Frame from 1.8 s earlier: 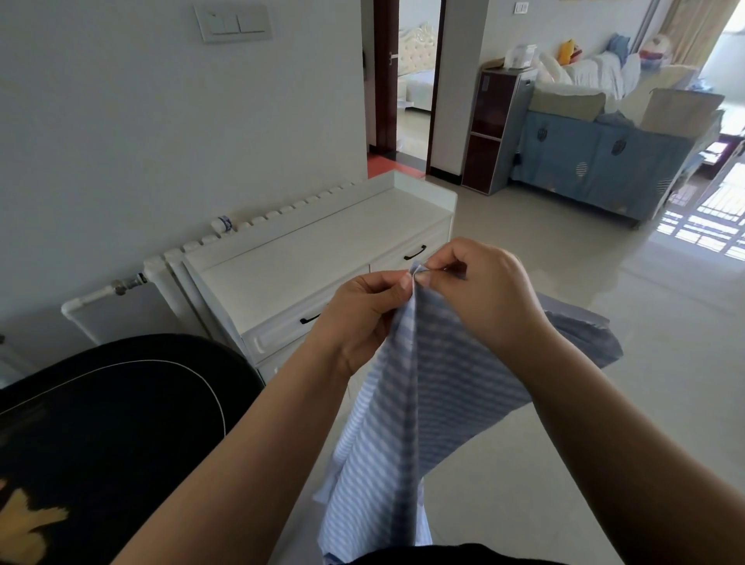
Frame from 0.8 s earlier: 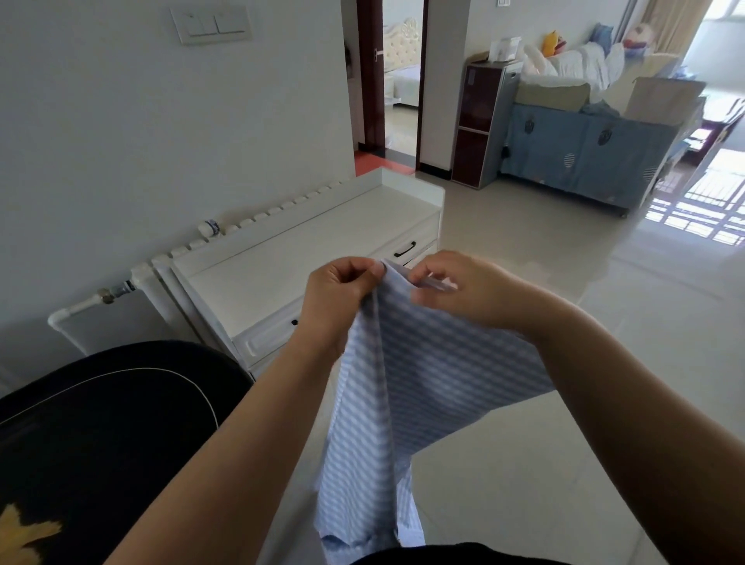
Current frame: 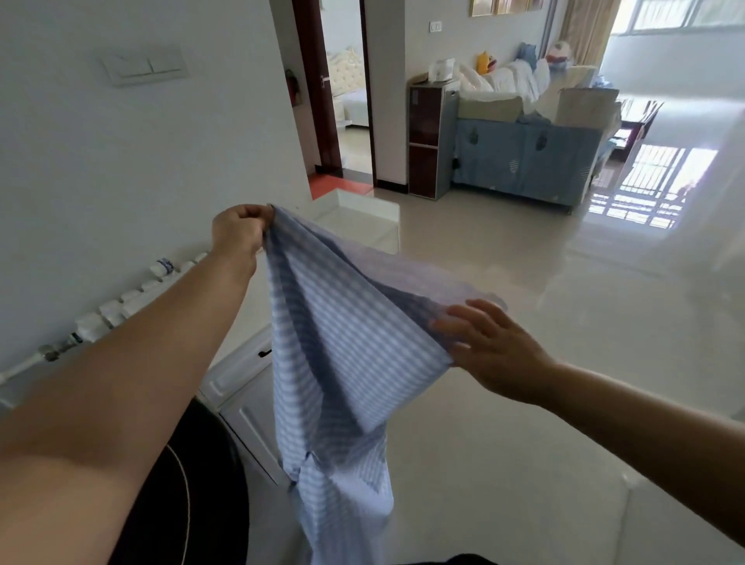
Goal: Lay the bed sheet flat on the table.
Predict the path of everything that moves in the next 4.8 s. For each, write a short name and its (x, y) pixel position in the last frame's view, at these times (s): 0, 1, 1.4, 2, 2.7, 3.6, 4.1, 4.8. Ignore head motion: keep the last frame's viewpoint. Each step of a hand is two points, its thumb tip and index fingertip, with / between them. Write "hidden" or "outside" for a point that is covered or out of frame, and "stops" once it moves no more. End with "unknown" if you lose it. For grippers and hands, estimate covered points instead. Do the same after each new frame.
blue checked bed sheet: (343, 373) (351, 398) (322, 407) (335, 386) (372, 364) (383, 353) (393, 327) (399, 361)
left hand: (274, 210)/(276, 212) (214, 268)/(219, 256) (236, 240)/(238, 238) (214, 233)/(221, 243) (303, 249)/(306, 257) (339, 393)/(325, 378) (320, 416)/(317, 416) (333, 360)/(298, 340)
right hand: (453, 348)/(441, 344) (436, 332)/(452, 329) (441, 382)/(440, 390) (471, 264)/(483, 277) (484, 301)/(505, 268) (331, 181)/(338, 185) (380, 112)/(382, 127) (392, 186)/(400, 191)

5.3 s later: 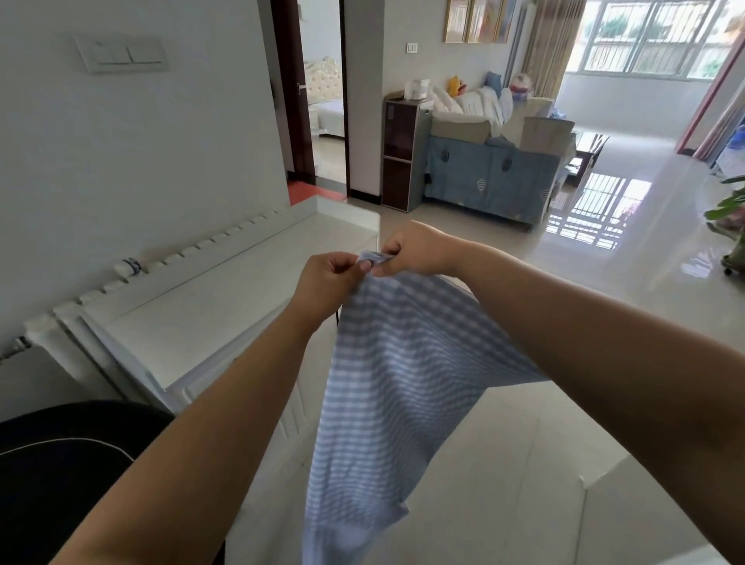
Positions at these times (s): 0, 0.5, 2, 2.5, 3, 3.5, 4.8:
blue checked bed sheet: (390, 390) (401, 396) (333, 348) (260, 459) outside outside outside
left hand: (368, 262)/(371, 279) (383, 259)/(383, 271) (219, 235)/(221, 240) (85, 389)/(88, 394) outside outside unknown
right hand: (372, 273)/(393, 274) (392, 284)/(405, 278) (415, 284)/(431, 296) (322, 430)/(344, 436) outside unknown

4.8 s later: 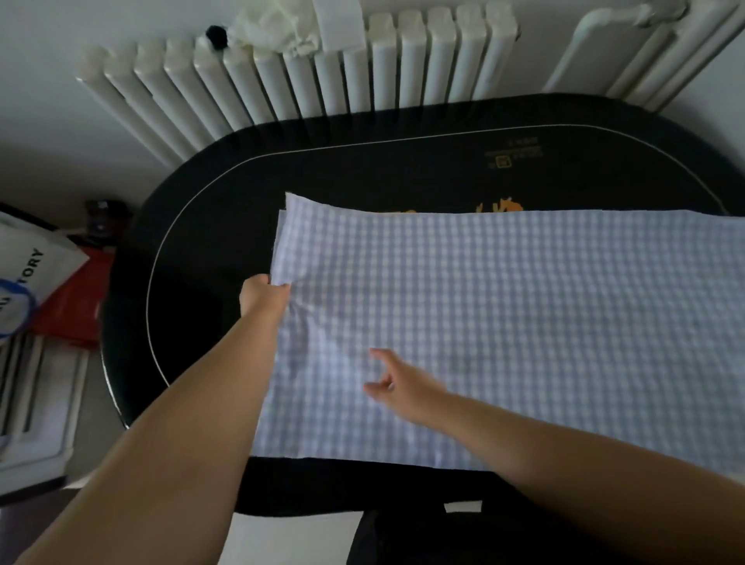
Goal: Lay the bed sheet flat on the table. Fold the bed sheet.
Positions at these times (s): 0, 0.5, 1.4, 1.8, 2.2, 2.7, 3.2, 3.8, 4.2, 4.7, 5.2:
blue checked bed sheet: (524, 326) (467, 328) (459, 325) (550, 338) (578, 341) (576, 339) (588, 314) (561, 308) (684, 323) outside (620, 324)
left hand: (286, 284)/(284, 289) (169, 259)/(147, 239) (573, 385)/(566, 333) (609, 393)/(598, 332) (612, 393)/(596, 332) (612, 390)/(597, 331) (602, 351)/(574, 296) (653, 356)/(657, 326) outside outside (702, 331)/(661, 308)
right hand: (362, 382)/(370, 347) (402, 355)/(404, 319) (741, 396)/outside outside outside outside outside outside outside outside outside

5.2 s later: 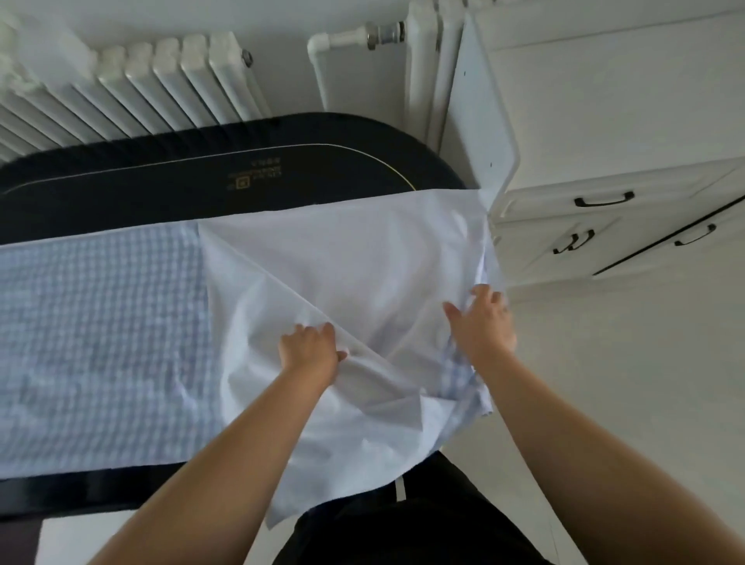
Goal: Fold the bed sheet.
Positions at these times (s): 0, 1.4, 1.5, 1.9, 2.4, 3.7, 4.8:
blue checked bed sheet: (221, 344) (225, 344) (224, 347) (221, 347) (219, 349) (216, 358) (233, 354)
left hand: (343, 347)/(323, 324) (350, 356)/(306, 319) (323, 347)/(289, 326) (269, 404)/(251, 401) (242, 422)/(232, 401) (254, 421)/(240, 389) (269, 431)/(239, 389)
right hand: (444, 304)/(471, 299) (482, 364)/(500, 340) (468, 351)/(495, 331) (466, 366)/(474, 367) (464, 359)/(462, 359) (481, 354)/(484, 367) (522, 347)/(520, 361)

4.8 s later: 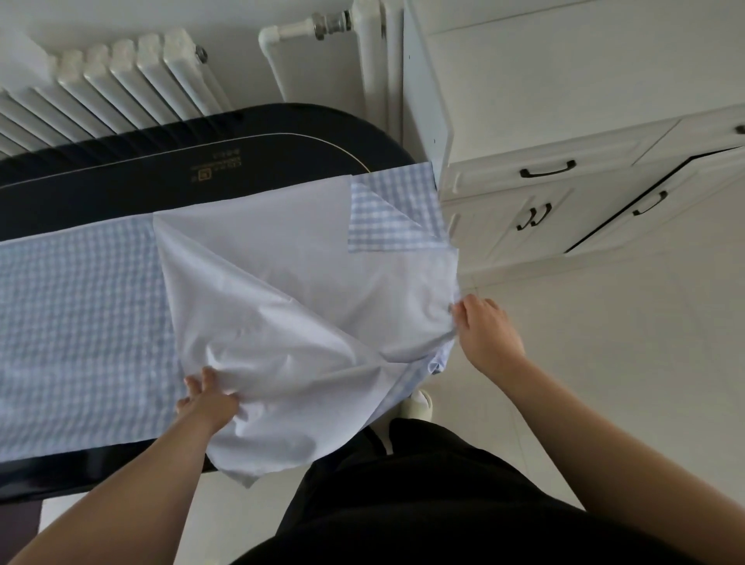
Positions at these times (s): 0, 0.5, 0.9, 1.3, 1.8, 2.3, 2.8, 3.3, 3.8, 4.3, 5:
blue checked bed sheet: (186, 326) (186, 324) (183, 317) (194, 309) (231, 308) (231, 311) (233, 308) (238, 307) (235, 306) (221, 318) (217, 314)
left hand: (234, 404)/(205, 367) (226, 381)/(187, 395) (233, 371)/(229, 385) (272, 220)/(292, 228) (361, 328)/(332, 307) (356, 347)/(327, 322) (359, 349)/(326, 321) (359, 347)/(328, 319) (290, 372)/(259, 367) (329, 371)/(311, 348) (325, 363)/(313, 348)
right hand: (459, 304)/(459, 318) (422, 290)/(420, 293) (400, 244)/(401, 210) (443, 296)/(468, 291) (466, 363)/(471, 368) (449, 346)/(465, 339) (433, 352)/(437, 354) (463, 351)/(479, 356) (459, 339)/(478, 331) (446, 345)/(455, 344) (447, 340)/(461, 346)

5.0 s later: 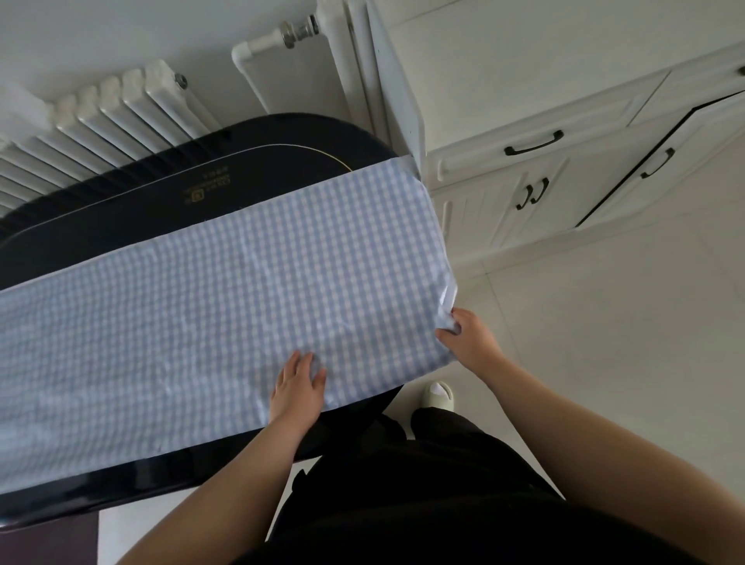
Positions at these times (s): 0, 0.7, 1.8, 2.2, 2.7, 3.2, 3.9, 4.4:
blue checked bed sheet: (209, 328) (208, 330) (195, 342) (187, 339) (189, 334) (198, 336) (207, 332) (62, 369)
left hand: (322, 366)/(311, 352) (318, 365)/(309, 352) (256, 387)/(258, 390) (253, 369)/(258, 370) (249, 376)/(254, 380) (344, 360)/(333, 326) (353, 352)/(343, 314) (195, 314)/(223, 309)
right hand: (440, 331)/(453, 336) (426, 324)/(439, 326) (463, 282)/(476, 298) (461, 275)/(469, 293) (482, 289)/(482, 308) (487, 300)/(487, 322) (456, 296)/(461, 294) (212, 285)/(226, 273)

